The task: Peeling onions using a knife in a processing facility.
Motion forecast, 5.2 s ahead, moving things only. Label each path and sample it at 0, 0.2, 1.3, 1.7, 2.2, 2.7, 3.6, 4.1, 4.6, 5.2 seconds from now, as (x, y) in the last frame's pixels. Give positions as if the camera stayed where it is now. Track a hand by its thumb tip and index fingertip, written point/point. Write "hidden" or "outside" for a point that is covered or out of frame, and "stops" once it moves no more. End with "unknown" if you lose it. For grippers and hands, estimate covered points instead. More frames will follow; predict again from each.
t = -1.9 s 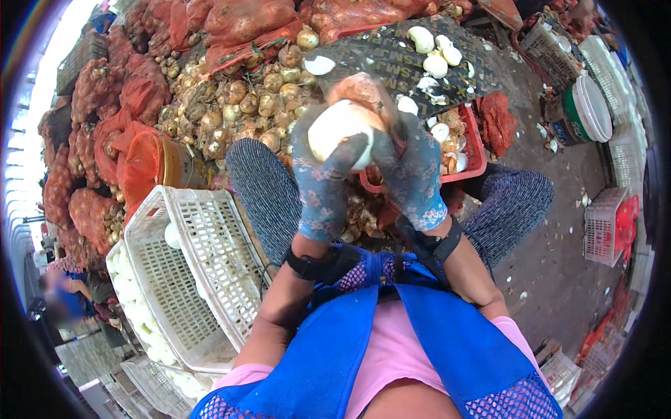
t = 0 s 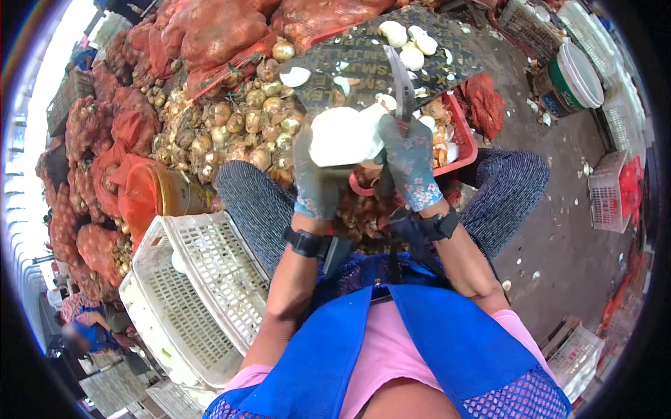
peeled white onion: (344, 136) (352, 124) (340, 132) (355, 118) (352, 127) (194, 177) hidden hidden hidden hidden
curved peeling knife: (404, 92) (413, 87) (384, 95) (419, 86) (464, 85) (413, 127) (420, 146) (408, 155) (390, 147) (410, 150)
left hand: (311, 132)/(329, 116) (343, 129)/(332, 107) (333, 139)/(328, 105) (350, 126)/(330, 97) (327, 123)/(344, 105) (197, 189)/(180, 171) (245, 139)/(242, 150) (257, 150)/(243, 170) (244, 170)/(234, 182) (255, 137)/(253, 147)
right hand: (382, 122)/(386, 128) (393, 114)/(397, 117) (370, 125)/(370, 112) (388, 115)/(395, 112) (435, 105)/(439, 110) (402, 135)/(408, 135) (419, 154)/(420, 148) (405, 160)/(408, 158) (402, 158)/(404, 153) (412, 157)/(415, 152)

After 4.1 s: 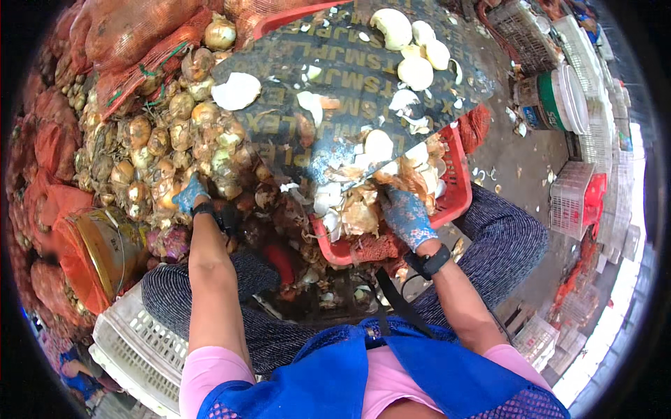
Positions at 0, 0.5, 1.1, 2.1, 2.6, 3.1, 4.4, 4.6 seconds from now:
curved peeling knife: (386, 191) (371, 197) (397, 200) (374, 192) (355, 188) (352, 174) (347, 200) (360, 182)
large brown-skinned onion: hidden hidden (199, 171) (307, 155) (303, 155) (307, 152) (311, 185) (319, 205)
left hand: (192, 171)/(178, 196) (180, 184)/(170, 197) (186, 163)/(186, 170) (322, 179)/(287, 128) (316, 175)/(289, 127) (322, 168)/(300, 121) (326, 211)/(300, 133) (298, 216)/(306, 153)
right hand: (383, 199)/(384, 193) (387, 213)/(387, 202) (399, 213)/(402, 201) (377, 207)/(381, 197) (362, 202)/(363, 191) (362, 196)/(364, 185) (372, 229)/(375, 215) (391, 198)/(380, 172)

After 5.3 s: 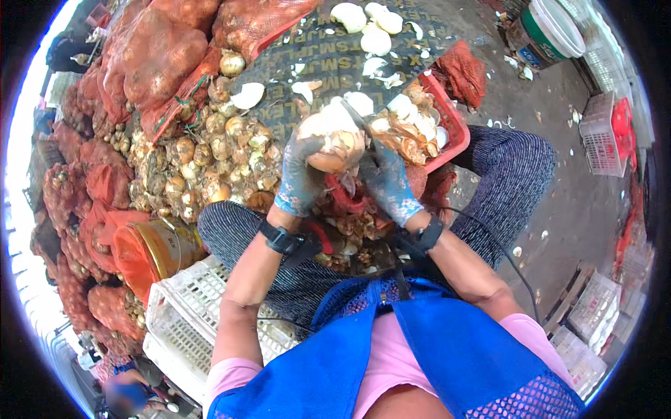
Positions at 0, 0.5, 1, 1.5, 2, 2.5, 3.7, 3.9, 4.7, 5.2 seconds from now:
curved peeling knife: (360, 123) (389, 111) (397, 113) (406, 116) (382, 120) (345, 154) (350, 174) (356, 169) (392, 137) (347, 197)
large brown-skinned onion: (330, 140) (341, 171) (345, 174) (330, 194) (316, 203) (305, 178) (332, 196) (349, 194) (325, 190) (277, 193)
left hand: (311, 139)/(321, 119) (348, 192)/(328, 128) (302, 164)/(356, 148) (308, 204)/(311, 163) (279, 222)/(290, 170) (281, 190)/(285, 163) (311, 190)/(319, 171) (356, 206)/(326, 162) (321, 219)/(297, 166) (294, 216)/(240, 175)
right hand: (356, 160)/(360, 140) (370, 144)/(362, 139) (371, 184)/(370, 158) (381, 144)/(374, 148) (380, 142)/(373, 138) (359, 197)/(358, 163) (377, 187)/(369, 173) (390, 175)/(386, 166) (375, 195)/(376, 150) (380, 217)/(369, 193)

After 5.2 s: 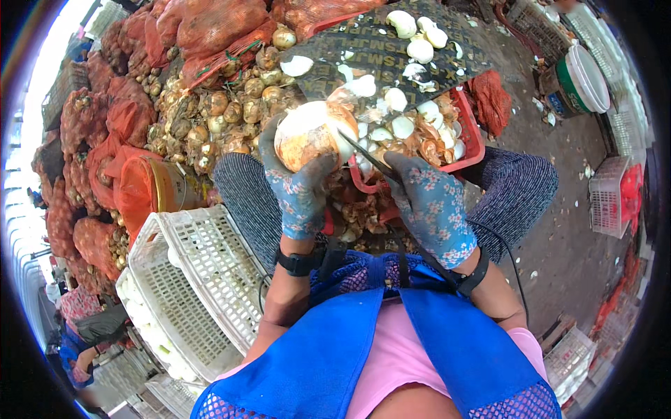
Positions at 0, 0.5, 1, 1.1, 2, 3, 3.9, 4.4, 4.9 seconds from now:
curved peeling knife: (372, 160) (408, 130) (375, 160) (379, 171) (378, 165) (386, 130) (408, 108) (370, 135) (369, 131)
large brown-skinned onion: (315, 137) (328, 151) (311, 147) (304, 146) (315, 147) (333, 158) (345, 172) (329, 157) (325, 163)
left hand: (326, 158)/(284, 116) (344, 175)/(289, 127) (336, 168)/(274, 123) (323, 167)/(269, 123) (313, 161)/(286, 126) (340, 171)/(308, 133) (347, 182)/(335, 150) (310, 163)/(321, 138) (323, 176)/(305, 143)
right hand: (397, 185)/(392, 162) (407, 157)/(406, 147) (396, 191)/(392, 171) (399, 198)/(394, 180) (408, 189)/(400, 168) (384, 155)/(387, 132) (392, 136)/(386, 138) (367, 164)/(374, 149) (373, 164)/(379, 158)

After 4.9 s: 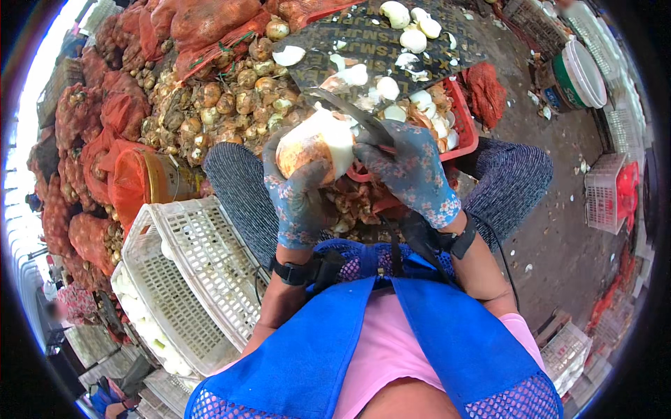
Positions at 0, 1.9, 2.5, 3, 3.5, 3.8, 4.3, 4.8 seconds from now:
curved peeling knife: (359, 116) (410, 78) (431, 96) (373, 95) (392, 93) (390, 103) (360, 122) (371, 81)
large brown-skinned onion: (315, 149) (339, 139) (290, 152) (303, 139) (312, 150) (296, 161) (269, 152) (295, 150)
left hand: (312, 161)/(295, 129) (329, 160)/(313, 109) (344, 167)/(307, 135) (250, 159)/(289, 124) (348, 192)/(253, 117) (344, 203)/(244, 121) (225, 187)/(260, 129) (229, 188)/(276, 135)
right hand: (363, 149)/(368, 143) (387, 108)/(398, 104) (419, 104)/(410, 108) (342, 156)/(362, 111) (363, 172)/(369, 120) (365, 172)/(364, 130) (357, 170)/(356, 145) (345, 143)/(344, 122)

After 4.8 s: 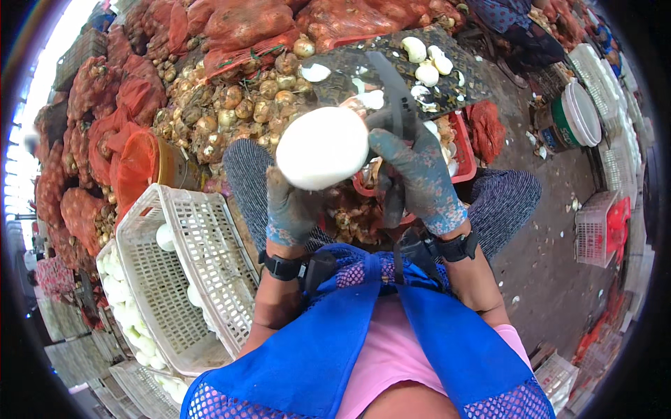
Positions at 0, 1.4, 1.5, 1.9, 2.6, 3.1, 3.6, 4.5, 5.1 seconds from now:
curved peeling knife: (398, 96) (402, 120) (395, 116) (361, 125) (415, 113) (400, 113) (376, 104) (444, 103) (367, 144)
large brown-skinned onion: (323, 148) (314, 150) (318, 152) (327, 159) (316, 152) (315, 159) (337, 161) (356, 162) (335, 129)
left hand: (260, 168)/(305, 134) (279, 155)/(305, 128) (285, 157)/(311, 134) (310, 167)/(308, 130) (266, 157)/(307, 131) (260, 171)/(303, 138) (309, 162)/(316, 125) (303, 157)/(350, 133) (296, 134)/(328, 120)
right hand: (374, 141)/(371, 129) (383, 149)/(377, 144) (378, 145)/(380, 131) (367, 148)/(373, 132) (397, 134)/(390, 142) (374, 140)/(377, 142) (383, 125)/(359, 125) (428, 107)/(419, 107) (389, 171)/(383, 141)

